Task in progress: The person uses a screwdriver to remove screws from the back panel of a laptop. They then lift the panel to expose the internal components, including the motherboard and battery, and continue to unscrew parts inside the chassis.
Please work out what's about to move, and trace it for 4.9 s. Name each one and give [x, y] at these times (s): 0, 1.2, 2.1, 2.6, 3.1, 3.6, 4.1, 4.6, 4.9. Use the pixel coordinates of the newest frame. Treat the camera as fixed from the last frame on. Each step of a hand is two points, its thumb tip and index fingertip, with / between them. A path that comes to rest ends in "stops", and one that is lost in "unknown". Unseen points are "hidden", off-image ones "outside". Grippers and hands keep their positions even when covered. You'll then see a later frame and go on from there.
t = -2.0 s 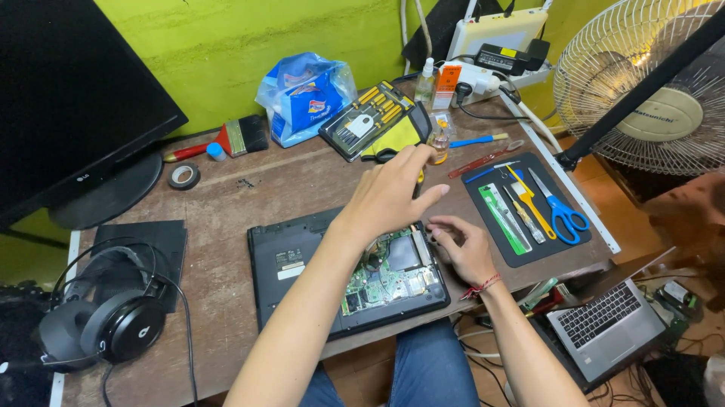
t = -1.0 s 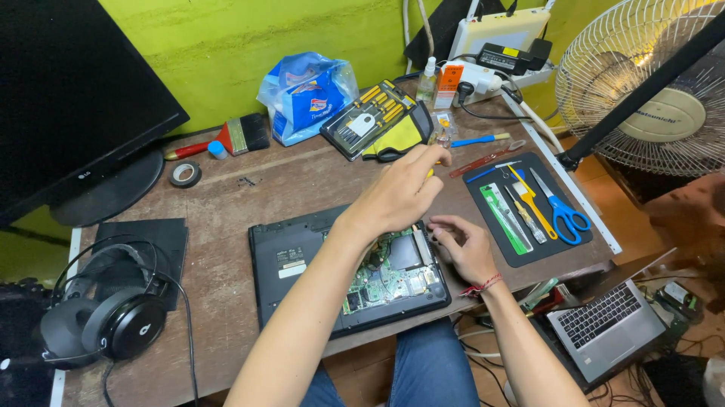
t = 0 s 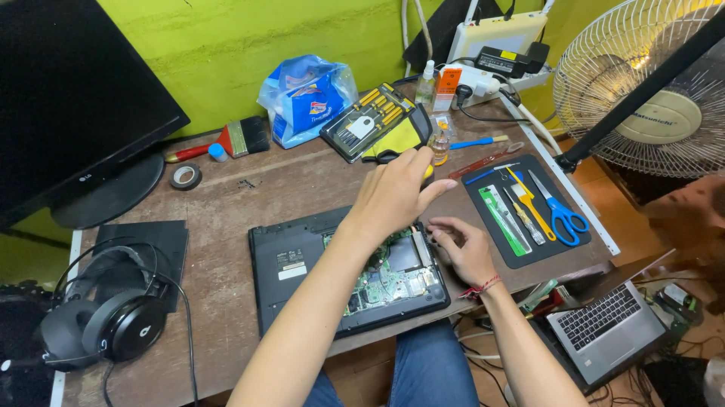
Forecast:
yellow and black screwdriver: [427, 177] [412, 180] [389, 185] [342, 209] [223, 258] [212, 265] [212, 263] [228, 274] [269, 253]
small screw: hidden hidden [414, 221] [399, 220] [290, 213] [251, 186] [254, 186] hidden hidden
left hand: [447, 185]/[432, 168] [445, 173]/[409, 164] [407, 164]/[374, 161] [330, 192]/[313, 188] [210, 282]/[203, 265] [204, 289]/[199, 272] [203, 289]/[198, 271] [215, 299]/[213, 283] [244, 276]/[243, 257]
right hand: [434, 230]/[429, 220] [435, 230]/[430, 220] [417, 228]/[419, 216] [403, 225]/[402, 213] [293, 219]/[288, 208] [256, 191]/[252, 184] [260, 187]/[257, 181] [342, 190]/[341, 186] [452, 211]/[442, 217]

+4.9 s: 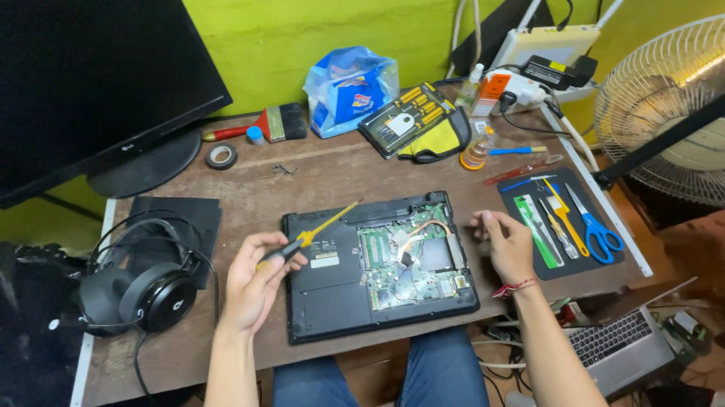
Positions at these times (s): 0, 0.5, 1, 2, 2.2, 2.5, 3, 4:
yellow and black screwdriver: [306, 239] [422, 196] [439, 182] [452, 159] [452, 159] [451, 161] [456, 161] [475, 157]
left hand: [281, 259]/[281, 240] [423, 192]/[407, 165] [447, 178]/[438, 151] [464, 155]/[459, 131] [463, 154]/[461, 129] [463, 158]/[461, 133] [467, 159]/[468, 134] [484, 162]/[504, 135]
right hand: [486, 214]/[473, 219] [479, 219]/[471, 221] [479, 221]/[471, 222] [457, 226]/[453, 218] stops

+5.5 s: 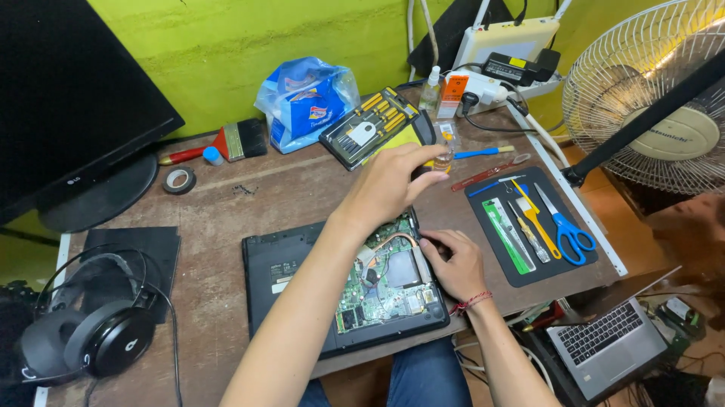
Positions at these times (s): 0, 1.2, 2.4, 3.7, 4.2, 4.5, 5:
left hand: [445, 173]/[447, 147] [444, 183]/[445, 150] [445, 174]/[449, 164] [432, 183]/[459, 136] [440, 172]/[438, 148] [440, 176]/[440, 154] [439, 175]/[455, 141]

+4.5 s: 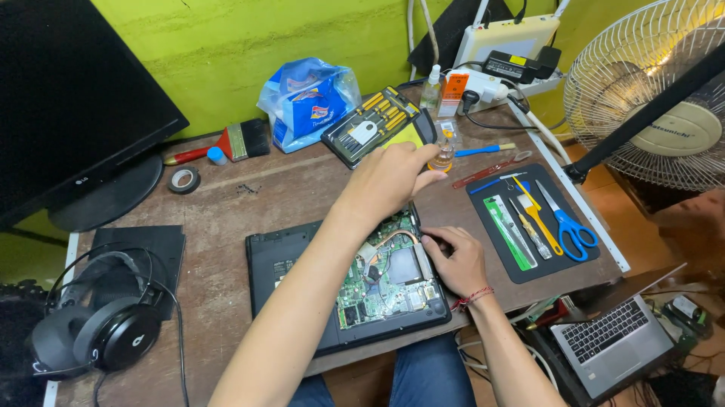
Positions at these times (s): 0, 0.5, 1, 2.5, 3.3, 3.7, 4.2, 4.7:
left hand: [440, 173]/[439, 151] [439, 172]/[454, 138] [437, 179]/[461, 135] [435, 168]/[451, 125] [435, 169]/[449, 138] [440, 174]/[446, 141] [443, 170]/[446, 143] [435, 167]/[459, 130]

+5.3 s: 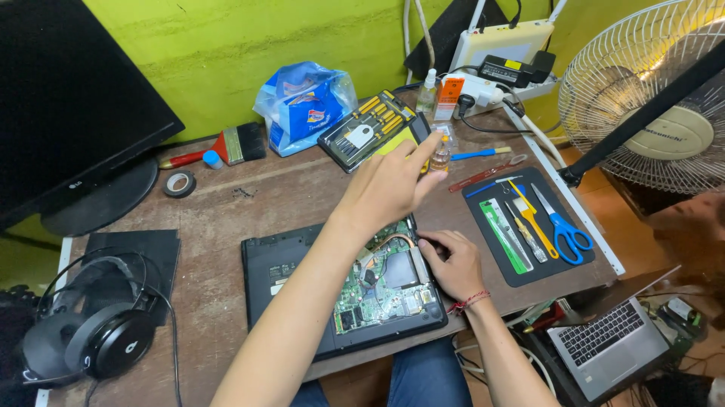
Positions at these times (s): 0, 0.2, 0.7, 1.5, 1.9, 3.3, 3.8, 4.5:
left hand: [441, 175]/[441, 135] [437, 170]/[447, 147] [424, 183]/[447, 153] [434, 180]/[441, 145] [441, 176]/[438, 146] [438, 179]/[446, 141] [440, 171]/[441, 135] [435, 174]/[446, 145]

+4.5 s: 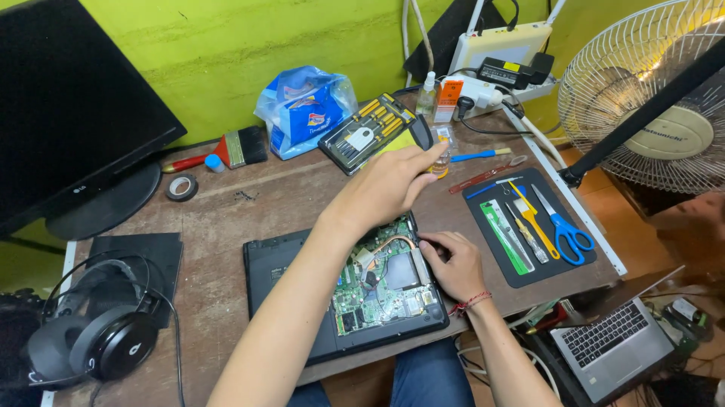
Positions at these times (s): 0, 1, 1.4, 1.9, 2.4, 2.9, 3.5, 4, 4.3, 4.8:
left hand: [434, 176]/[445, 147] [435, 179]/[439, 154] [443, 182]/[446, 147] [430, 167]/[443, 151] [438, 176]/[443, 150] [428, 182]/[431, 160] [429, 176]/[419, 165] [436, 174]/[409, 166] [424, 172]/[415, 164] [427, 175]/[417, 161]

